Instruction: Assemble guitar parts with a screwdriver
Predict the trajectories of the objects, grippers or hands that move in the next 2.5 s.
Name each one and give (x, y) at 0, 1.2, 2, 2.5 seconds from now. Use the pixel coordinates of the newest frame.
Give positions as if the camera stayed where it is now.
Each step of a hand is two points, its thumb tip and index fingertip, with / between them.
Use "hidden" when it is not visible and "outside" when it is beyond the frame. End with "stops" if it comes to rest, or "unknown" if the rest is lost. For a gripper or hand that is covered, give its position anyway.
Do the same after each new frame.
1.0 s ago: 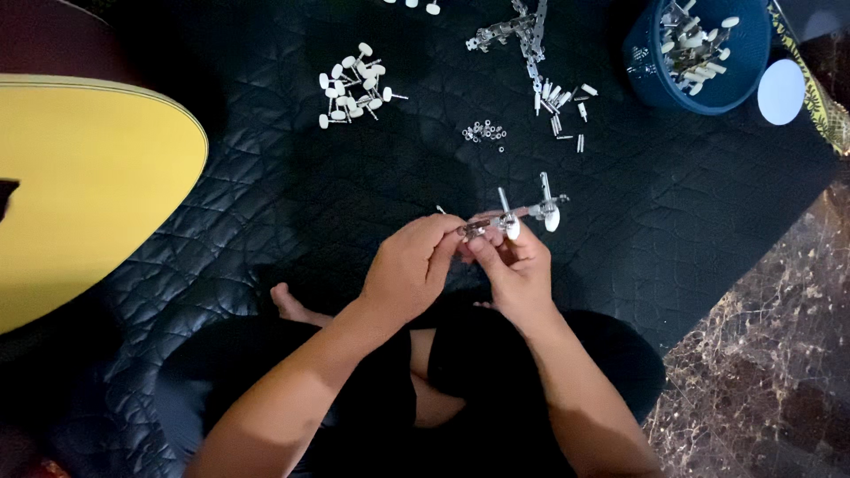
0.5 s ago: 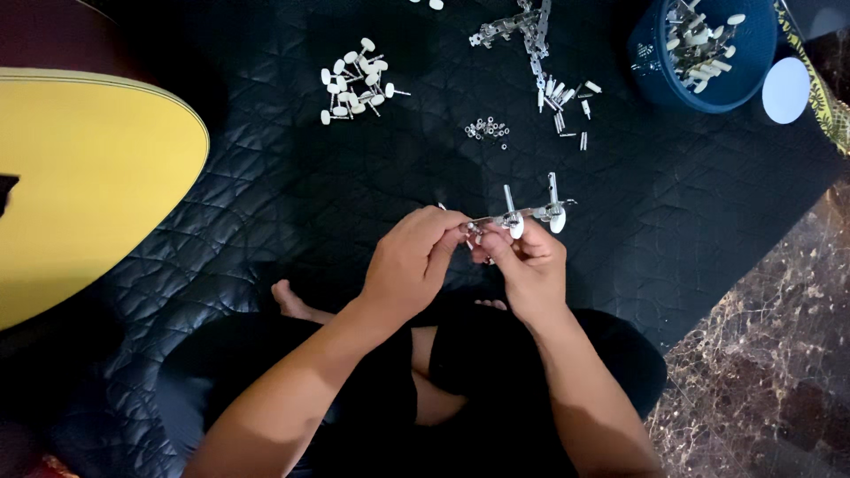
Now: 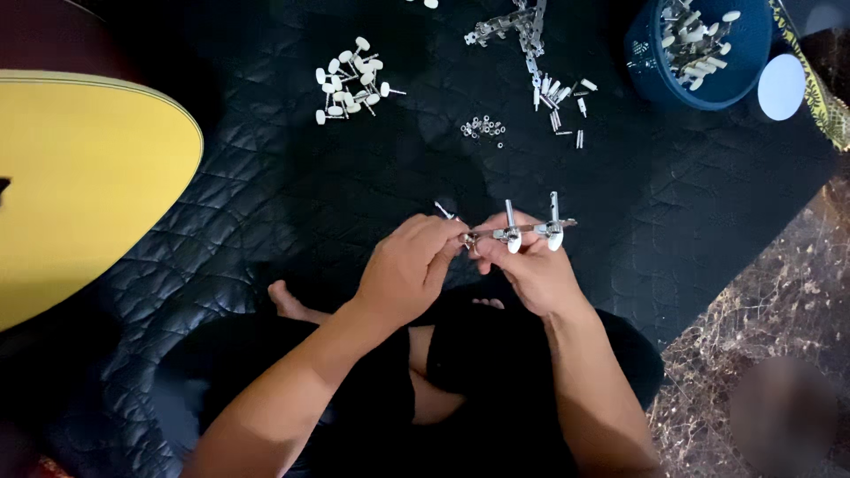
metal tuner plate with white knobs: (518, 231) (430, 134) (423, 123) (431, 127)
red-handled screwdriver: (449, 215) (458, 228) (511, 209) (511, 209)
left hand: (456, 238)/(467, 232) (406, 190)/(422, 198) (398, 184)/(419, 187) (411, 184)/(429, 195)
right hand: (470, 244)/(474, 229) (464, 237)/(472, 214) (559, 163)/(561, 134) (554, 147)/(560, 145)

